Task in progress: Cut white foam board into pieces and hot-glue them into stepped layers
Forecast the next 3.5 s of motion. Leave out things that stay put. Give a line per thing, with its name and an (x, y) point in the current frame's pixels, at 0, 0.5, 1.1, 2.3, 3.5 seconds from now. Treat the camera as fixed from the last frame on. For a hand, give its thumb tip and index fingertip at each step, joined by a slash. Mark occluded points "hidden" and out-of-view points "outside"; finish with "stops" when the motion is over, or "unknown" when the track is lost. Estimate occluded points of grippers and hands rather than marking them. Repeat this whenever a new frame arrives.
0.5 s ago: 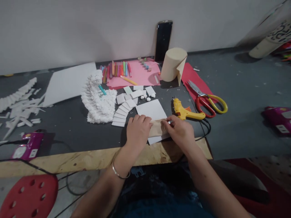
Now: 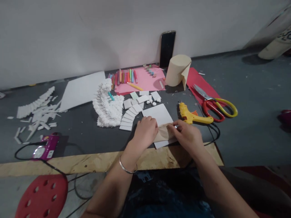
folded beige tissue paper: (164, 133) (153, 125) (160, 133) (162, 134) (151, 126)
left hand: (156, 128)/(156, 130) (147, 123)/(144, 126) (157, 130)/(153, 132) (154, 133)/(153, 129) (150, 125)/(149, 122)
right hand: (170, 126)/(172, 128) (169, 127)/(168, 120) (161, 132)/(158, 129) (161, 135)/(160, 134) (215, 105)/(219, 102)

